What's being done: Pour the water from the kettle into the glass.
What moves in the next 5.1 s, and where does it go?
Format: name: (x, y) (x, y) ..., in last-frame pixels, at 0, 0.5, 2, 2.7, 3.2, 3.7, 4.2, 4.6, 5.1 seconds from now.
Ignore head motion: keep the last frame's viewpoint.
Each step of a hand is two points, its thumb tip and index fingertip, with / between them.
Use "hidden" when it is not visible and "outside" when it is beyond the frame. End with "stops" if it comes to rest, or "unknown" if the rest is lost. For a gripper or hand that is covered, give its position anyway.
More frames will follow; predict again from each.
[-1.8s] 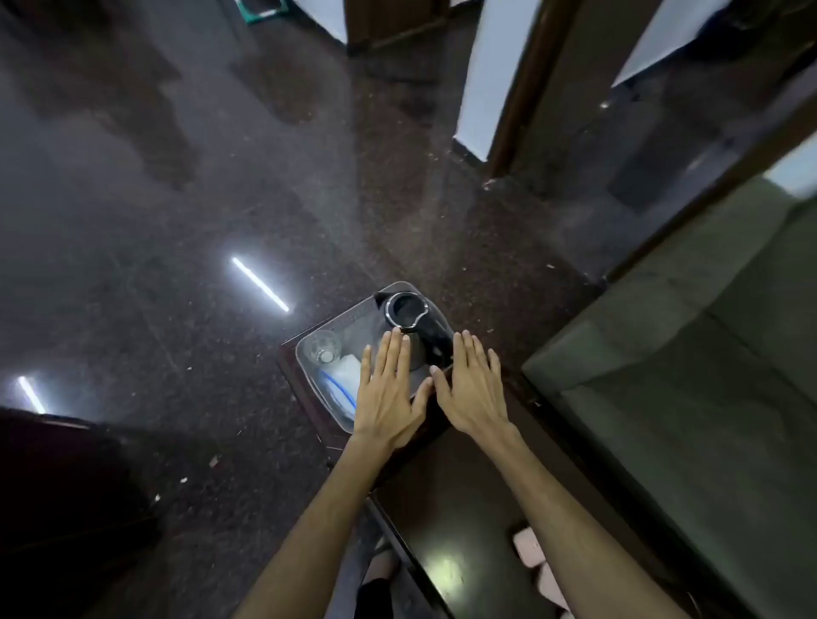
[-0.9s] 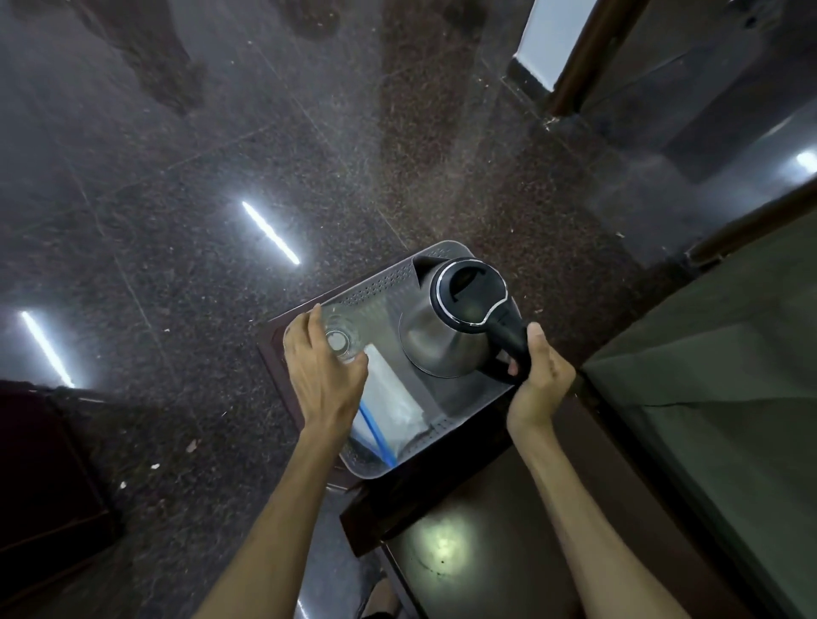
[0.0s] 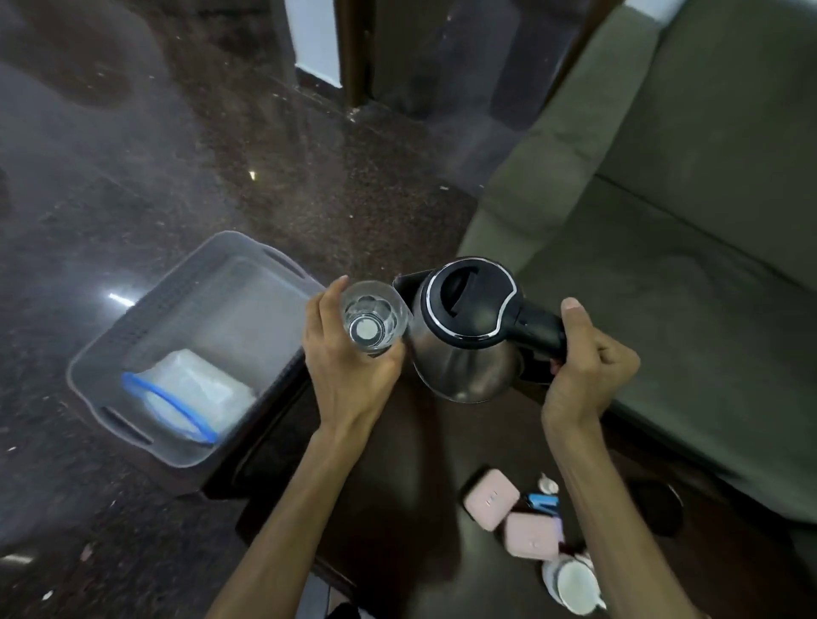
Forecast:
steel kettle with black handle: (470, 327) (733, 485) (789, 546) (805, 545) (813, 543) (810, 543) outside (783, 557) (780, 566)
clear drinking glass: (373, 318) (575, 431) (611, 482) (617, 480) (615, 479) (616, 479) (630, 474) (619, 472) (598, 477)
left hand: (397, 335)/(344, 281) (581, 457)/(559, 387) (619, 511)/(602, 444) (628, 512)/(612, 445) (623, 514)/(611, 448) (631, 512)/(617, 448) (652, 510)/(630, 444) (645, 505)/(625, 443) (631, 513)/(605, 457)
right hand: (563, 301)/(573, 371) (788, 430)/outside (766, 467)/outside (788, 469)/outside (798, 468)/outside (798, 472)/outside outside outside outside

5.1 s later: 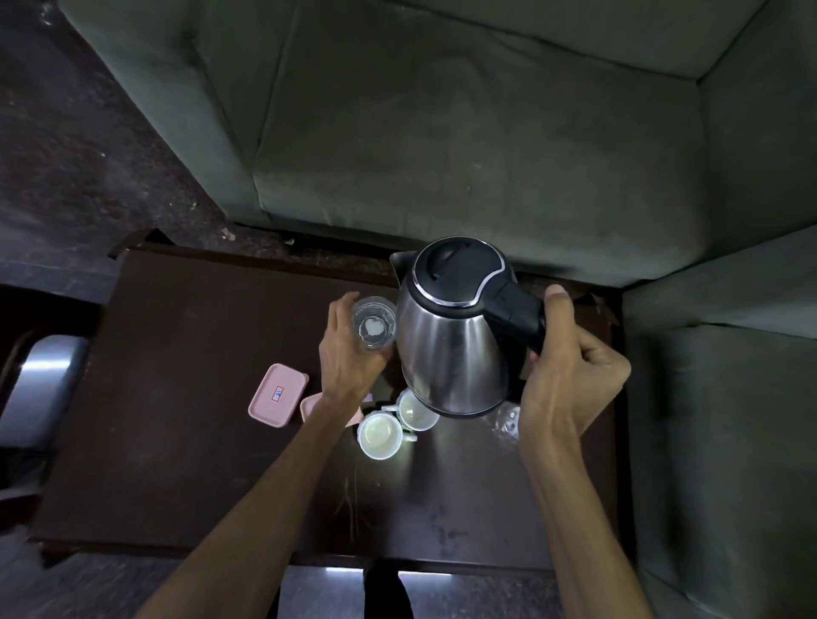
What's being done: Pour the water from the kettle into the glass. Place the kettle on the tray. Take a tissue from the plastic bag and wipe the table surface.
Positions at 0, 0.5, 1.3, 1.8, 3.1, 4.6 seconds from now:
steel kettle with black handle: (457, 327) (412, 314) outside outside outside outside
plastic zip bag of tissues: hidden hidden outside outside outside (194, 392)
left hand: (399, 342)/(361, 299) (334, 333)/(331, 286) outside outside outside (183, 411)/(182, 398)
right hand: (552, 288)/(553, 372) (505, 270)/(511, 358) outside outside outside (243, 405)/(243, 394)

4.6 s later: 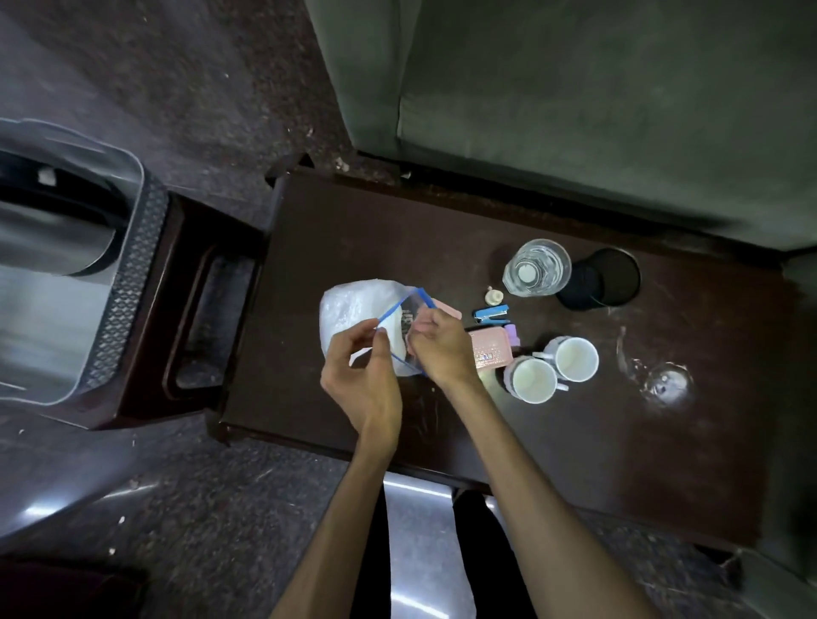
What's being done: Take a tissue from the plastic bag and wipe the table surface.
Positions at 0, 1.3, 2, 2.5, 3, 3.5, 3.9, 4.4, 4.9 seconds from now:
plastic zip bag of tissues: (370, 319) (377, 336) (373, 337) (375, 336) (374, 337) (381, 338) (381, 340) (374, 338) (372, 341)
white tissue: hidden hidden hidden hidden hidden (435, 321) (438, 322) (410, 336) (414, 356)
left hand: (376, 335)/(376, 324) (345, 343)/(332, 327) (333, 349)/(321, 325) (337, 351)/(325, 327) (338, 352)/(326, 328) (341, 350)/(325, 327) (343, 350)/(327, 328) (343, 351)/(329, 328) (356, 339)/(342, 319)
right hand: (413, 336)/(409, 326) (410, 336)/(409, 340) (414, 326)/(403, 326) (409, 326)/(398, 337) (399, 326)/(401, 328) (416, 334)/(426, 316) (432, 336)/(428, 324) (400, 337)/(403, 348) (404, 344)/(405, 325)

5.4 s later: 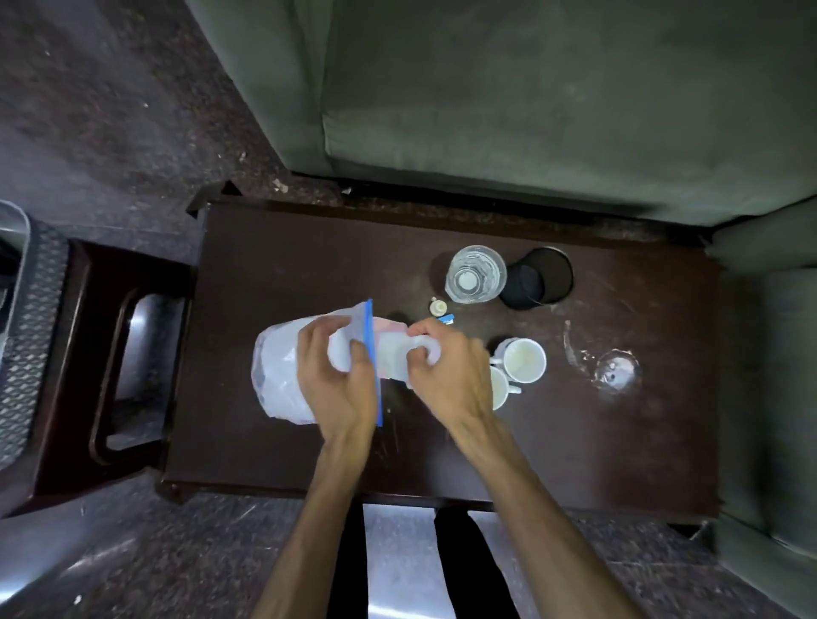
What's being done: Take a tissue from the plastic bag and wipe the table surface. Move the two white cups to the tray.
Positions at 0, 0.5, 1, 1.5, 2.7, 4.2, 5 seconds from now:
white tissue: (406, 354) (569, 277) (537, 266) (534, 275) (551, 272) stops
white cup: (498, 387) (498, 387) (498, 387) (498, 387) (498, 387) (104, 323) outside
white cup: (522, 360) (522, 360) (522, 360) (522, 360) (520, 357) (139, 251) outside
left hand: (351, 344)/(347, 323) (549, 307)/(559, 284) (524, 302)/(529, 280) (511, 309)/(512, 283) (449, 401)/(451, 387) (92, 351)/(95, 360) outside
right hand: (421, 352)/(411, 335) (591, 279)/(590, 247) (529, 273)/(557, 245) (539, 243)/(550, 239) (525, 379)/(522, 358) (150, 288)/(146, 285) outside

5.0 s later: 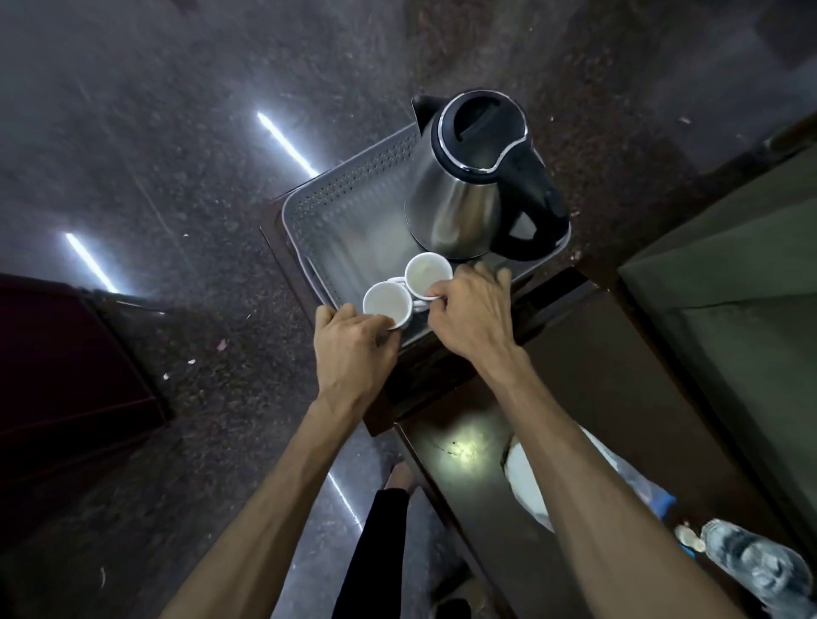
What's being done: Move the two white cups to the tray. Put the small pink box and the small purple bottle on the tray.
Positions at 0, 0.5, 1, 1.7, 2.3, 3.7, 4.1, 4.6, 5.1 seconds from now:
plastic zip bag of tissues: (581, 479) (581, 479) (593, 498) (586, 439) (442, 314) (358, 236) stops
small pink box: (632, 523) (632, 523) (632, 523) (632, 523) (632, 523) (632, 523) (632, 523) (633, 522) (601, 494)
small pink box: (655, 577) (655, 577) (655, 577) (655, 577) (655, 577) (655, 577) (655, 577) (653, 578) (613, 540)
left hand: (389, 335)/(387, 337) (481, 358)/(479, 357) (588, 468)/(596, 436) (576, 410)/(589, 404) (399, 229)/(432, 246) (456, 290)/(457, 271) (624, 442)/(629, 431) (633, 586)/(639, 524) (601, 534)/(600, 491)
right hand: (439, 300)/(430, 289) (525, 363)/(511, 352) (578, 535)/(566, 538) (616, 482)/(628, 471) (499, 340)/(496, 340) (494, 280)/(477, 264) (639, 439)/(630, 415) (661, 609)/(705, 614) (600, 558)/(655, 561)

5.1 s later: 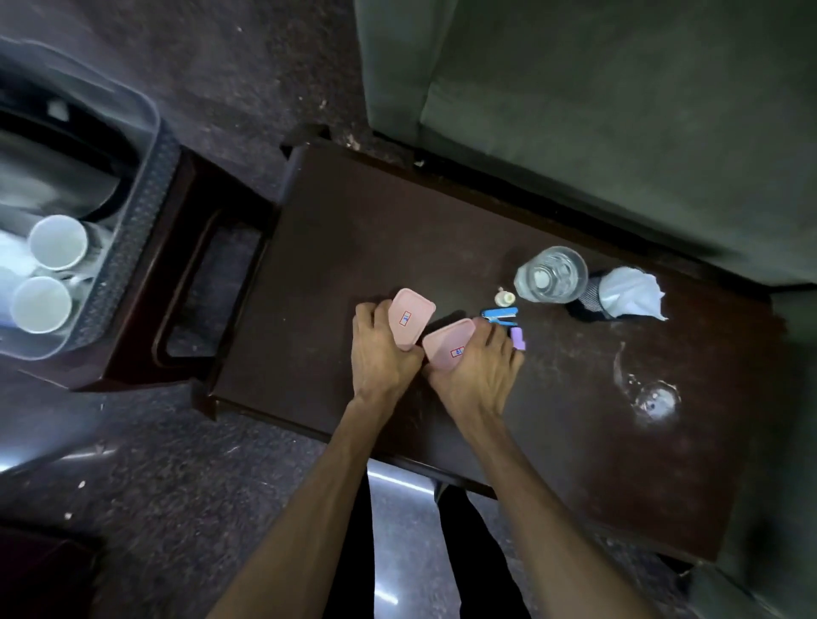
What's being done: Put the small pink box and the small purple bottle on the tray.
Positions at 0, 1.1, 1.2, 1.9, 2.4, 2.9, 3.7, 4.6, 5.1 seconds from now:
small pink box: (408, 316) outside outside outside stops
small pink box: (449, 345) outside outside outside stops
small purple bottle: (517, 338) (517, 338) (517, 338) (517, 338) (516, 337) (516, 336) (338, 258) outside outside
small cream bottle: (504, 297) (504, 297) (504, 297) (504, 297) (504, 297) (505, 297) (292, 233) outside outside
left hand: (410, 347)/(393, 314) outside outside (150, 276)/(146, 246) (452, 326)/(454, 303) (504, 317)/(501, 291) (298, 237)/(294, 233) outside (194, 258)/(196, 251)
right hand: (430, 366)/(473, 335) outside outside (164, 258)/(166, 231) (483, 328)/(490, 309) (516, 328)/(525, 325) (333, 254)/(339, 255) outside (200, 247)/(197, 238)

